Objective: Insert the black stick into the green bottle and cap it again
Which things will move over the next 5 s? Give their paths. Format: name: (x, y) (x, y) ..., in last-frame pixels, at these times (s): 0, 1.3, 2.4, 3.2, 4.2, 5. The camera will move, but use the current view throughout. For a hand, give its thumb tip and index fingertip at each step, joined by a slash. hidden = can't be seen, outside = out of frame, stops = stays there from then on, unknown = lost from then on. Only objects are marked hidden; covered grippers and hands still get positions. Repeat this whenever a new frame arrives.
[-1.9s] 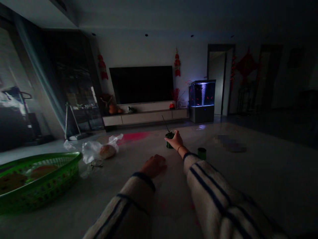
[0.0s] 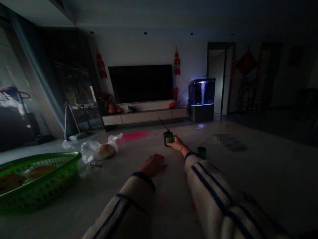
green glass bottle: hidden hidden (168, 138) (167, 139) (173, 152) (173, 152)
thin black stick: hidden hidden (162, 124) (162, 125) (171, 123) (193, 163)
left hand: (166, 165)/(164, 159) (165, 166)/(164, 160) (152, 153)/(157, 149) (152, 156)/(154, 153) (159, 162)/(159, 159) (159, 161)/(159, 158)

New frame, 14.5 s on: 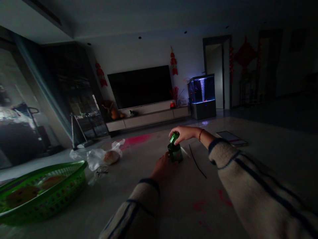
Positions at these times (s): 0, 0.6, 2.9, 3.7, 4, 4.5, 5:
thin black stick: (196, 163) (196, 163) (186, 157) (188, 157) (184, 156) stops
short white wick stick: (185, 152) (185, 152) (185, 152) (185, 152) (179, 145) stops
shiny green bottle cap: (174, 138) (171, 143) (171, 140) (168, 139) stops
left hand: (176, 163)/(171, 153) (179, 160)/(172, 150) (176, 158)/(169, 147) (170, 155)/(165, 147) (171, 155)/(166, 149) (155, 152)/(157, 156) (161, 153)/(162, 158)
right hand: (175, 145)/(169, 138) (164, 133)/(165, 137) (178, 151)/(178, 152) (181, 155)/(183, 156) (178, 153)/(180, 154) (184, 133)/(183, 137) (184, 152)/(184, 153)

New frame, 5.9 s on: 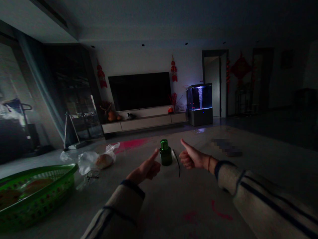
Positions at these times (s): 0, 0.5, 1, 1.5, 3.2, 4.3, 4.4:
green glass bottle: (165, 156) (165, 156) (165, 156) hidden (166, 178) (154, 161) (154, 161)
shiny green bottle cap: (164, 144) (164, 144) (164, 144) hidden (164, 160) (152, 145) (153, 146)
left hand: (157, 150)/(153, 168) (155, 149)/(157, 165) (153, 149)/(158, 153) (148, 148)/(154, 153) (165, 185)/(166, 168) (163, 156)/(154, 153) (164, 157)/(155, 154)
right hand: (177, 152)/(191, 153) (176, 147)/(181, 159) (165, 163)/(171, 145) unknown

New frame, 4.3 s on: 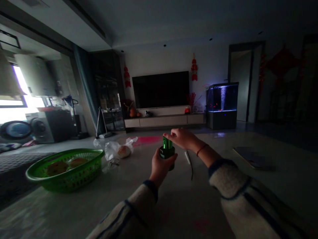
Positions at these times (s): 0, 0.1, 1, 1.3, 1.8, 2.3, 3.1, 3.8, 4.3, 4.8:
green glass bottle: (167, 158) (168, 159) (174, 165) (172, 164) (172, 165) (174, 166) (173, 165) (173, 166) (174, 166) (176, 168)
shiny green bottle cap: (167, 143) (168, 143) (177, 151) (174, 149) (174, 149) (177, 150) (176, 148) (177, 149) (178, 150) (181, 152)
left hand: (177, 155)/(168, 151) (177, 156)/(169, 152) (184, 166)/(176, 158) (181, 163)/(175, 157) (181, 163)/(170, 156) (184, 166)/(173, 157) (182, 163)/(172, 156) (182, 165)/(172, 156) (183, 166)/(173, 157) (185, 169)/(175, 160)
right hand: (163, 136)/(173, 142) (164, 137)/(173, 141) (181, 154)/(174, 146) (174, 145)/(174, 137) (176, 146)/(172, 139) (179, 148)/(173, 138) (175, 142)/(174, 132) (180, 154)/(170, 141) (182, 158)/(171, 139) (184, 158)/(174, 144)

